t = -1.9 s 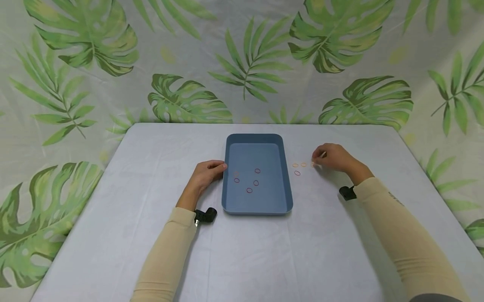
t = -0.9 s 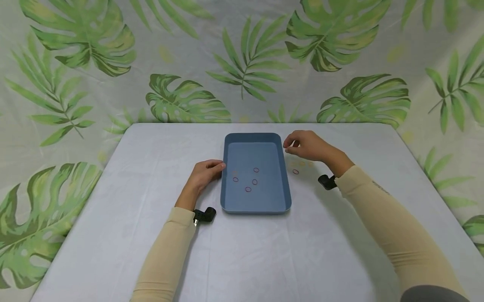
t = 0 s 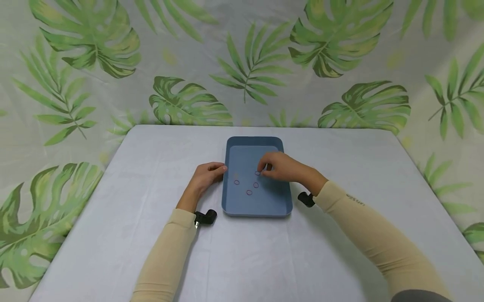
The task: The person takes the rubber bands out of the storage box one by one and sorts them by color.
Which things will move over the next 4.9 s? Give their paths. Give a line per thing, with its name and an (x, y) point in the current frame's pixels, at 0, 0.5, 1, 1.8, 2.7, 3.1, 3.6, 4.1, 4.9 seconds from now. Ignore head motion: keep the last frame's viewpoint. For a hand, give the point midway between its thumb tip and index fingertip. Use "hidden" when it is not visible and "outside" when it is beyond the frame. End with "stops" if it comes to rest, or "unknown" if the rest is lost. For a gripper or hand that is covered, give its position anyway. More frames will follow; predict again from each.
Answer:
red rubber band: (256, 185) (256, 185) (256, 185) (256, 185) (271, 166) (291, 156) (307, 166) (306, 176) (304, 176)
right hand: (264, 173) (262, 180) (259, 183) (260, 185) (275, 165) (295, 156) (311, 165) (309, 176) (307, 176)

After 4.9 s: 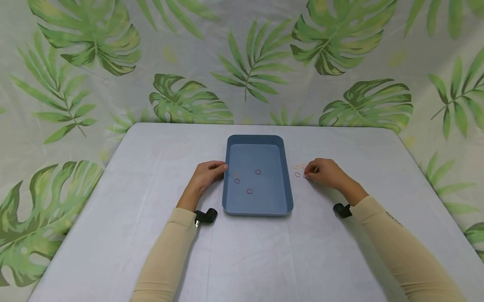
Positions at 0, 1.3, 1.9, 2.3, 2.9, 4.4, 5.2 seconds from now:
orange rubber band: (237, 175) (237, 175) (237, 175) (237, 175) (236, 174) (241, 165) (291, 156)
right hand: (308, 175) (289, 155) (255, 157) (246, 163) (239, 172) (244, 165) (295, 156)

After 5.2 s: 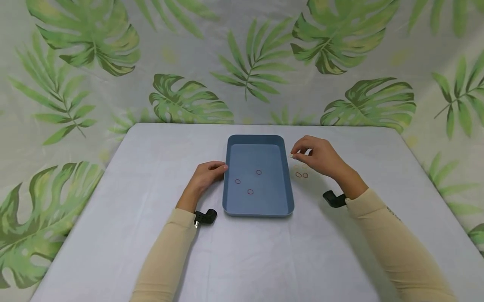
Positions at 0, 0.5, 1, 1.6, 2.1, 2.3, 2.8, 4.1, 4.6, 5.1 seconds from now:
orange rubber band: (292, 156) (315, 167) (320, 171) (325, 167) stops
right hand: (295, 156) (318, 166) (323, 171) (327, 165) (324, 165) (324, 166) (323, 161) (264, 167) (262, 170) (264, 173)

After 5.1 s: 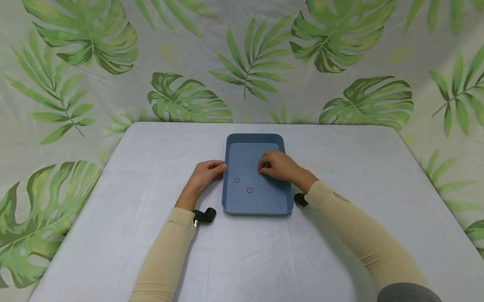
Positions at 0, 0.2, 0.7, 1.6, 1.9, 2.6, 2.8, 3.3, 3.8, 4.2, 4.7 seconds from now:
red rubber band: (259, 171) (260, 171) (265, 164) (288, 159) (299, 163) (315, 171) (313, 173) stops
right hand: (263, 172) (263, 170) (268, 163) (291, 159) (303, 162) (318, 171) (316, 173) (315, 174) (317, 168) (296, 159) (264, 180)

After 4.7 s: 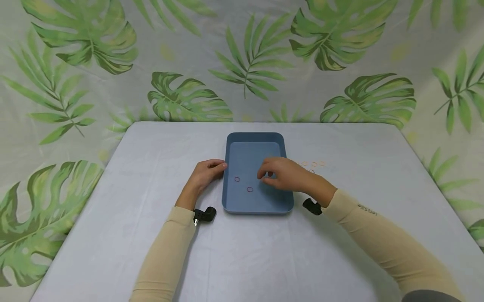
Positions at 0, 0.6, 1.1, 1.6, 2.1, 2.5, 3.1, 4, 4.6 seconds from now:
red rubber band: (250, 190) (250, 190) (249, 189) (249, 188) (252, 189) (255, 186) (274, 171) (325, 170) (323, 173)
right hand: (264, 179) (257, 186) (252, 187) (252, 187) (254, 189) (258, 185) (278, 173) (328, 169) (326, 172)

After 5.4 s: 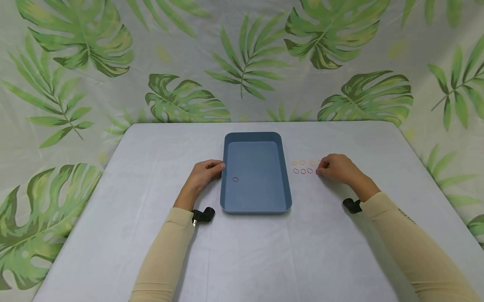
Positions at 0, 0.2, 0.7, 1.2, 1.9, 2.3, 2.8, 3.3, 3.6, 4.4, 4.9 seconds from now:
right hand: (321, 172) (322, 173) (321, 172) (321, 169) (301, 149) (267, 150) (244, 167) (240, 177) stops

